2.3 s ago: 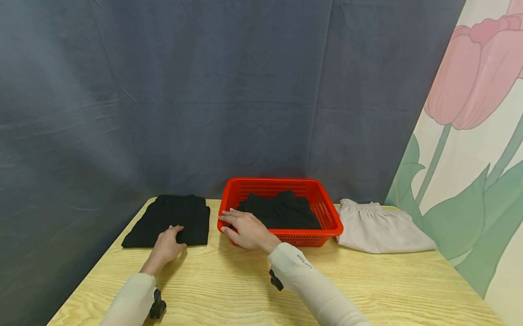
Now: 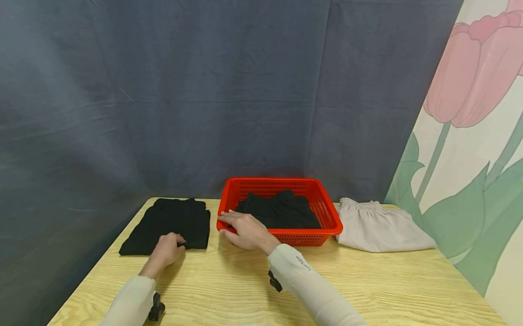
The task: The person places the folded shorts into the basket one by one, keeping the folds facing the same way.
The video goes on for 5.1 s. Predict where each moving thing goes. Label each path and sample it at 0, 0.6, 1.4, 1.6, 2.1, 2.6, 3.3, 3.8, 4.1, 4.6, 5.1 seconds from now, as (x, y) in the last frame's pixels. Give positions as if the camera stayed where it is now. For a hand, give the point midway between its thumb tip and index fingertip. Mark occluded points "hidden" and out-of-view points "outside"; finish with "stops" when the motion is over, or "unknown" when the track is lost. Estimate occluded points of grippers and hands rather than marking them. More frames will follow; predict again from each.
folded black shorts: (171, 224) (172, 230) (172, 237) (173, 239) (175, 245) (175, 247) (174, 249) (175, 256) (175, 258) (176, 263) (177, 264)
left hand: (190, 246) (191, 253) (193, 263) (195, 267) (197, 275) (197, 273) (201, 274) (203, 282) (204, 284) (204, 292) (204, 295)

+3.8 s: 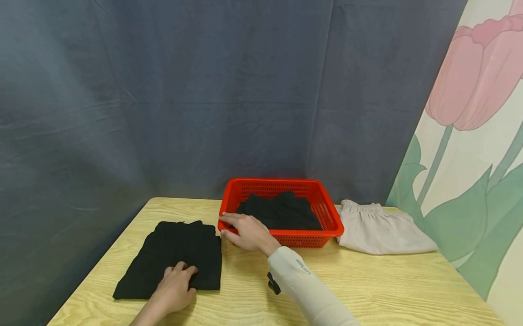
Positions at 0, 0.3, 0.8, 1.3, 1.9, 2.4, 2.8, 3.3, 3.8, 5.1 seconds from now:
left hand: (204, 282) (204, 285) (205, 292) (204, 295) (204, 286) (199, 258) (187, 246) (167, 240) (154, 246) (155, 255)
right hand: (226, 225) (226, 225) (226, 224) (226, 224) (226, 224) (225, 213) (228, 216) (231, 225) (232, 242) (229, 255)

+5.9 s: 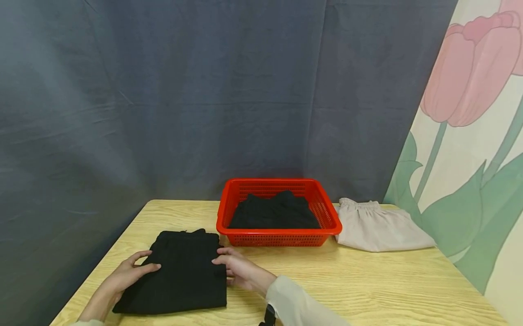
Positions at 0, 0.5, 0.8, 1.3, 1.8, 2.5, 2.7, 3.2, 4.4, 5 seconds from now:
folded black shorts: (179, 269) (180, 271) (182, 272) (184, 274) (186, 275) (184, 277) (182, 275) (178, 269) (201, 243) (224, 234)
left hand: (161, 257) (162, 261) (163, 261) (166, 263) (168, 263) (171, 270) (169, 269) (163, 262) (182, 237) (206, 227)
right hand: (221, 257) (215, 257) (214, 260) (214, 261) (215, 263) (210, 264) (209, 263) (206, 257) (232, 230) (254, 222)

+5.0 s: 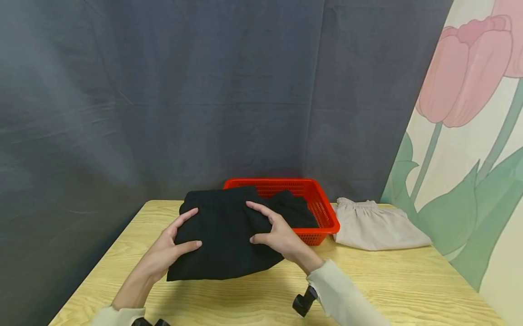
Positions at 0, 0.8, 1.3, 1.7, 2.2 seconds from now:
folded black shorts: (224, 233) (245, 224) (253, 221) (262, 214) (268, 207)
left hand: (206, 226) (225, 216) (234, 212) (243, 206) (250, 198)
right hand: (254, 221) (272, 215) (283, 212) (291, 207) (298, 202)

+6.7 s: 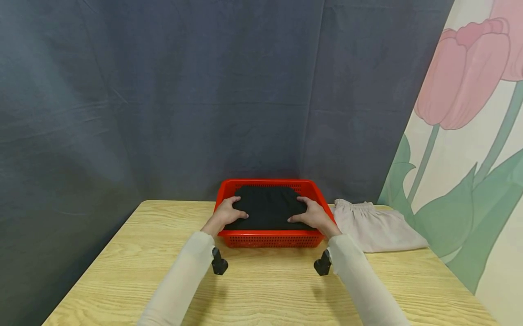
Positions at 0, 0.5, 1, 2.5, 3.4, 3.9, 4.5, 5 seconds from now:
left hand: (250, 206) (250, 207) (249, 204) (278, 192) (309, 204) (323, 210) (329, 217) (330, 219)
right hand: (299, 208) (300, 210) (305, 205) (323, 193) (352, 200) (357, 208) (360, 215) (362, 226)

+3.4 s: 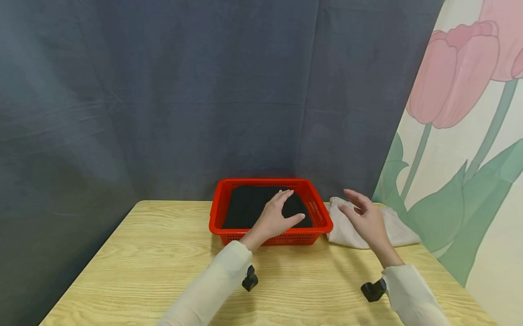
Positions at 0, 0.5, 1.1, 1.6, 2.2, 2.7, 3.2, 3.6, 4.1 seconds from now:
left hand: (305, 203) (319, 208) (325, 215) (326, 217) (329, 217) (330, 215) (331, 219) (331, 220) unknown
right hand: (347, 198) (352, 206) (355, 213) (357, 224) (356, 229) (352, 235) (349, 239) stops

